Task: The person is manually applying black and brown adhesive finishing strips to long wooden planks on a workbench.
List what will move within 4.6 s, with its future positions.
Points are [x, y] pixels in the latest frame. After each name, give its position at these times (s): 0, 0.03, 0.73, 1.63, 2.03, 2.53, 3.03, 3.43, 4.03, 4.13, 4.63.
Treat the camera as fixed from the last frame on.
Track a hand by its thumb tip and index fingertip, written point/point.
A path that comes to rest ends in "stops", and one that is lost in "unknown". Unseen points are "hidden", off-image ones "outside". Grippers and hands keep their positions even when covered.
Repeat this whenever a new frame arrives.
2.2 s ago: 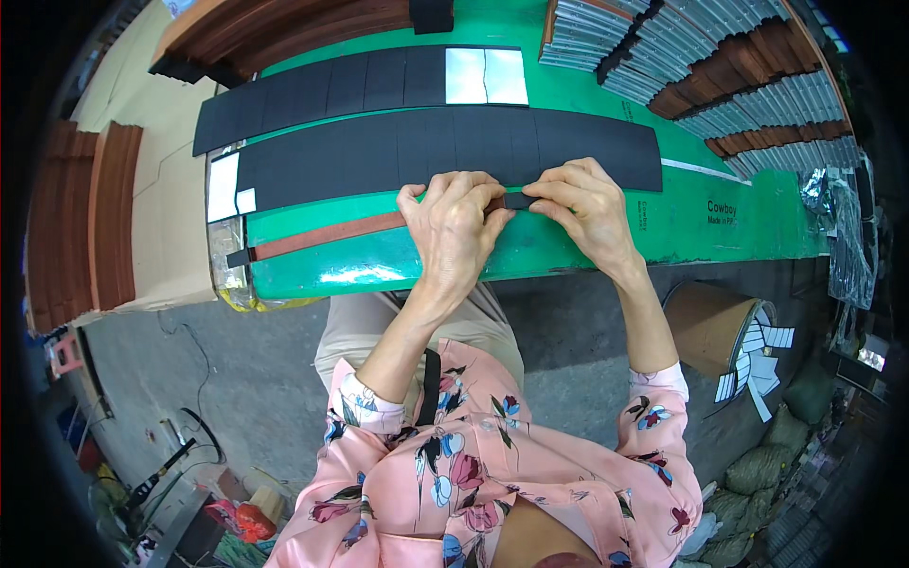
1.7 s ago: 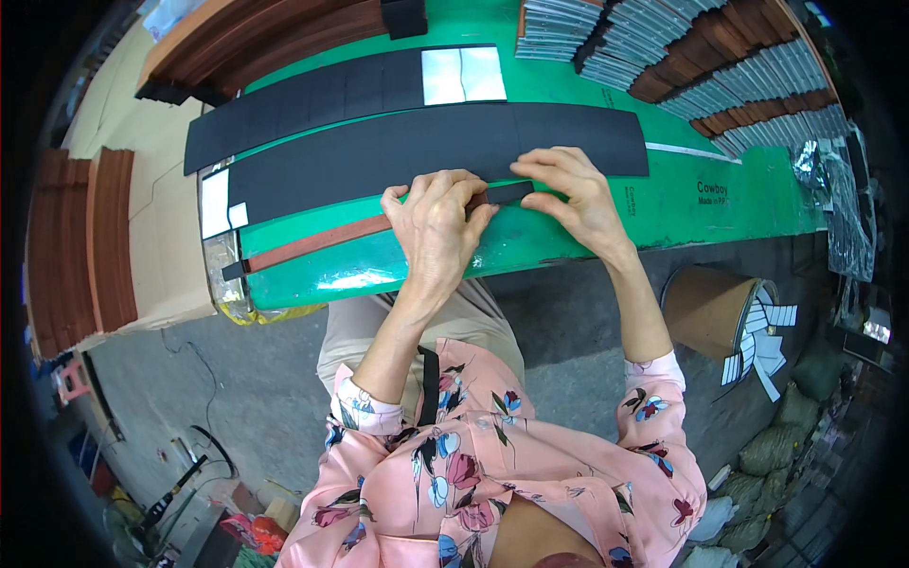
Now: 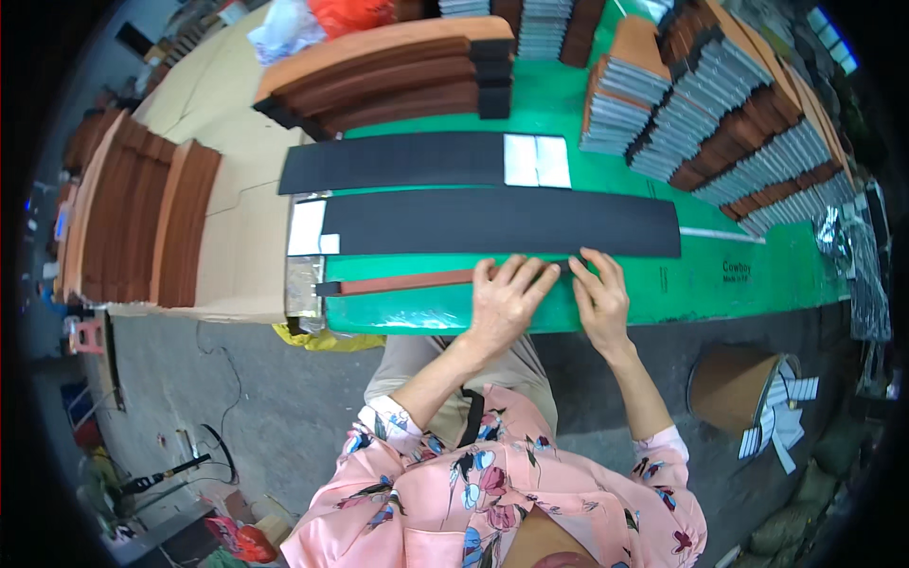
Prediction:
curved brown wooden plank: [443, 278] [442, 276] [412, 232] [360, 30] stops
curved brown wooden plank: [169, 216] [169, 216] [169, 216] [169, 216] [173, 210] [300, 244] [452, 270] [473, 304] [479, 276] stops
black adhesive strip: [561, 267] [559, 263] [581, 244] [487, 36] stops
left hand: [531, 290]/[552, 267] [531, 290]/[551, 267] [267, 266]/[272, 250] [210, 176]/[201, 157] [177, 249]/[156, 238] [323, 305]/[285, 289] [401, 330]/[394, 304] [398, 298]/[404, 282] [358, 283]/[343, 258] [333, 274]/[318, 253] [352, 263]/[345, 248]
right hand: [578, 280]/[574, 257] [578, 279]/[574, 255] [600, 228]/[594, 208] [576, 64]/[575, 45] [552, 177]/[542, 171] [323, 289]/[332, 250] [457, 328]/[461, 265] [514, 334]/[493, 294] [391, 237]/[389, 220] [357, 237]/[356, 222] [350, 224]/[352, 212]

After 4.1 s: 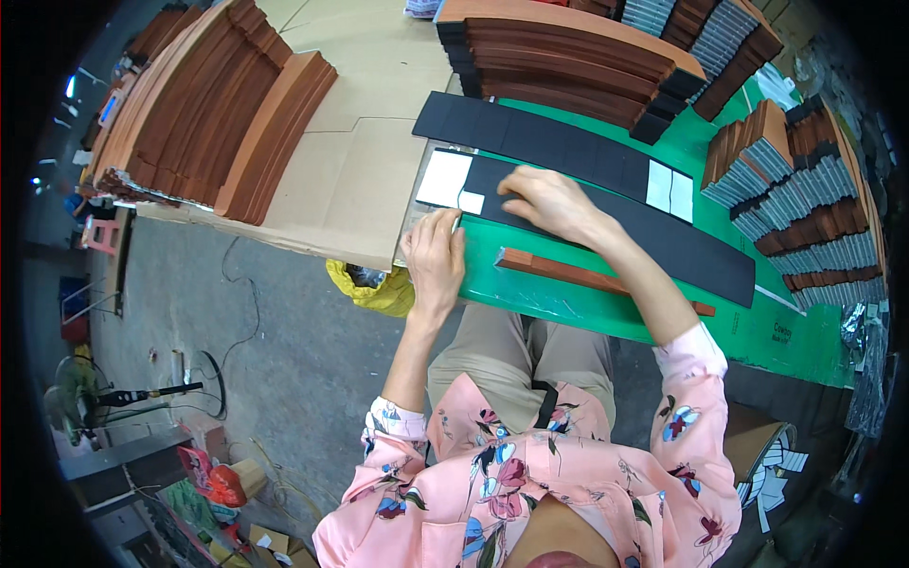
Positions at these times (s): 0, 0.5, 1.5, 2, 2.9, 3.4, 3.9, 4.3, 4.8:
small black adhesive pad: hidden [475, 184] [556, 247] [521, 257] [514, 257] [513, 256] [514, 255] [510, 257] [517, 261]
left hand: [472, 239]/[468, 213] [482, 234]/[480, 217] [493, 254]/[491, 232] [516, 267]/[509, 246] [516, 269]/[508, 248] [515, 267]/[509, 246] [507, 264]/[509, 240] [505, 270]/[509, 249] [506, 271]/[513, 252]
right hand: [509, 210]/[509, 195] [484, 195]/[490, 184] [556, 257]/[553, 242] [531, 268]/[531, 251] [526, 267]/[528, 251] [526, 265]/[526, 251] [533, 273]/[532, 253] [529, 278]/[525, 262] [634, 256]/[627, 242]

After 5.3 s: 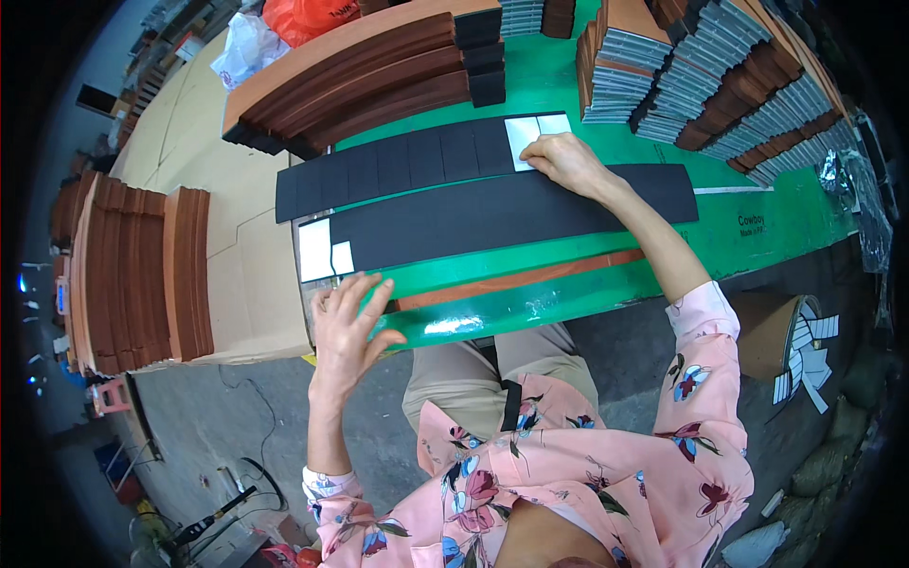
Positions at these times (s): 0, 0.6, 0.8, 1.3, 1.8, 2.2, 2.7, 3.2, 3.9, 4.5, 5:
black adhesive strip: hidden hidden hidden hidden [493, 174] [508, 153] [550, 304] [580, 321] [599, 337] [638, 293] [620, 256]
left hand: [386, 314]/[384, 283] [477, 200]/[484, 174] [472, 198]/[480, 173] [475, 201]/[481, 175] [474, 203]/[481, 174] [469, 196]/[481, 169] [527, 314]/[522, 297] [554, 341]/[560, 318] [575, 349]/[581, 333] [598, 314]/[602, 278] [602, 272]/[596, 254]
right hand: [530, 164]/[524, 159] [519, 171]/[520, 166] [516, 176]/[518, 170] [503, 171]/[514, 165] [495, 175]/[498, 165] [529, 155]/[534, 151] [580, 311]/[584, 312] [605, 321]/[617, 305] [616, 342]/[622, 319] [647, 305]/[650, 287] [633, 263]/[631, 247]

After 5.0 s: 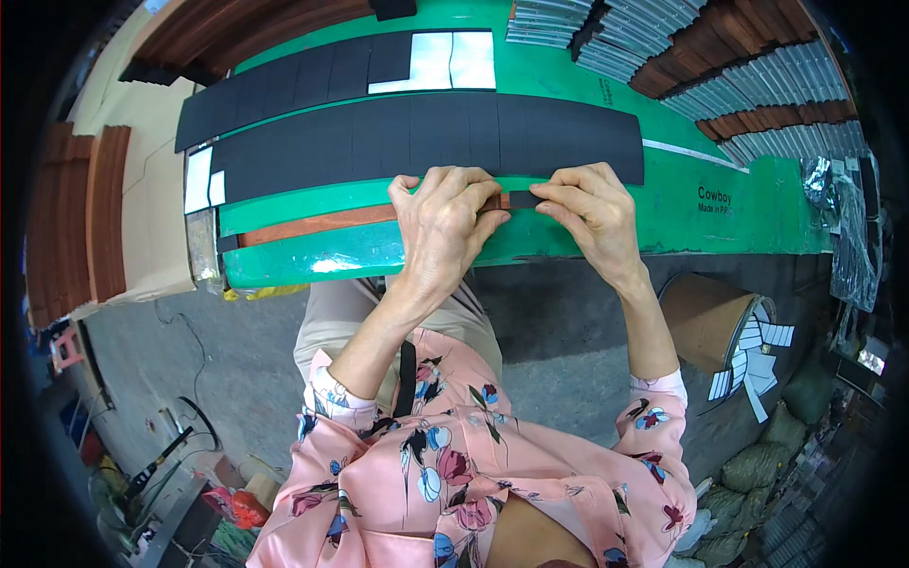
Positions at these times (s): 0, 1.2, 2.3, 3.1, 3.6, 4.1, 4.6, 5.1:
small black adhesive pad: [227, 243] [228, 243] [227, 244] [229, 242] [229, 244] [228, 243] [231, 247] [245, 249]
black adhesive strip: [525, 199] [518, 202] [518, 197] [513, 200] [521, 199] [511, 201] [538, 197] [549, 203]

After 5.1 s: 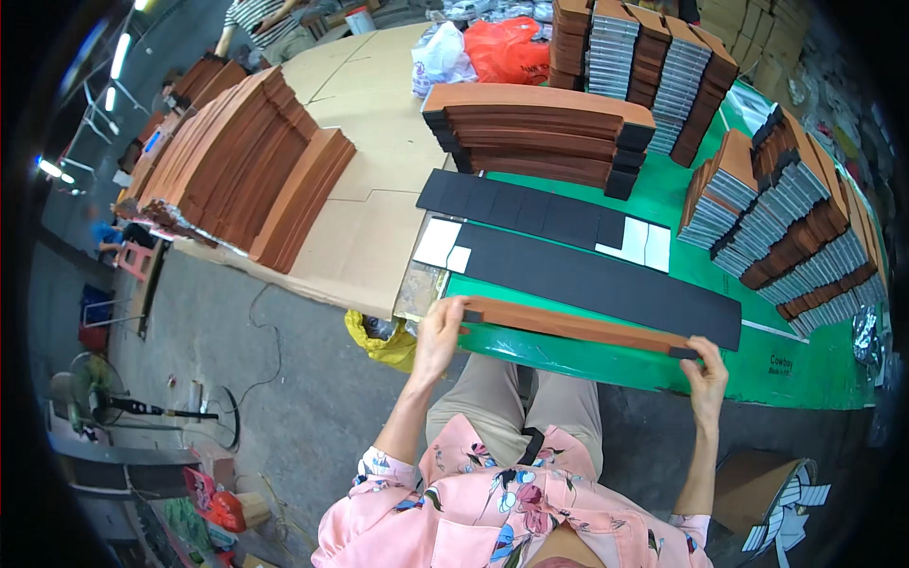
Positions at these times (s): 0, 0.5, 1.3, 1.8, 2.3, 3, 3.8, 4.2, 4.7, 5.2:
curved brown wooden plank: [579, 328] [535, 80] [536, 89] stops
curved brown wooden plank: [290, 193] [290, 193] [301, 191] [415, 252] [551, 339] [567, 330] stops
small black adhesive pad: [472, 315] [428, 107] [439, 112] hidden hidden hidden hidden hidden hidden hidden
black adhesive strip: [683, 352] [648, 117] [635, 130] stops
small black adhesive pad: hidden hidden hidden hidden hidden hidden [474, 231] [518, 285] [484, 308] [482, 309]
left hand: [458, 298]/[464, 294] [410, 99]/[415, 88] [301, 220]/[278, 208] [445, 298]/[434, 288] [452, 311]/[428, 278] [458, 317]/[465, 286] [468, 287]/[470, 275] [456, 289]/[459, 274] [480, 320]/[477, 302] [481, 320]/[477, 304]
right hand: [685, 362]/[689, 341] [665, 121]/[667, 104] [627, 246]/[620, 241] [438, 350]/[460, 297] [622, 391]/[598, 358] [551, 275]/[549, 268] [483, 232]/[487, 235] [515, 291]/[511, 283] [492, 316]/[489, 300] [488, 318]/[488, 302]

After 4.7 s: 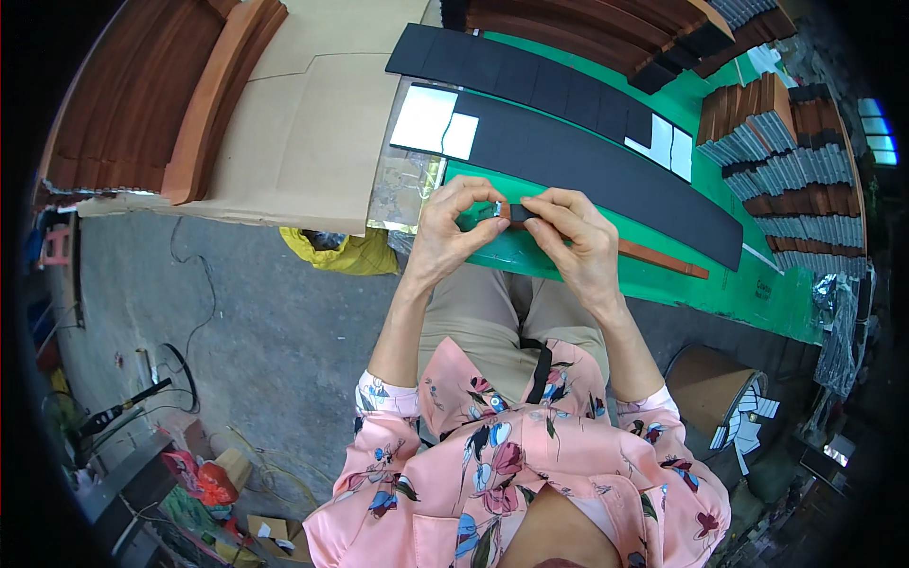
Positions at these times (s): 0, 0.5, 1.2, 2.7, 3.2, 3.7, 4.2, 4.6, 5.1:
left hand: [505, 227]/[498, 201] [506, 227]/[499, 204] [505, 229]/[496, 204] [497, 226]/[512, 206] [519, 226]/[521, 204] [518, 221]/[516, 200] [510, 222]/[512, 203] stops
right hand: [531, 225]/[529, 203] [523, 226]/[525, 206] [521, 226]/[522, 207] [639, 240]/[637, 217] [633, 227]/[627, 216] [559, 235]/[565, 206] [534, 241]/[546, 218] [527, 230]/[540, 211] [525, 226]/[533, 210]

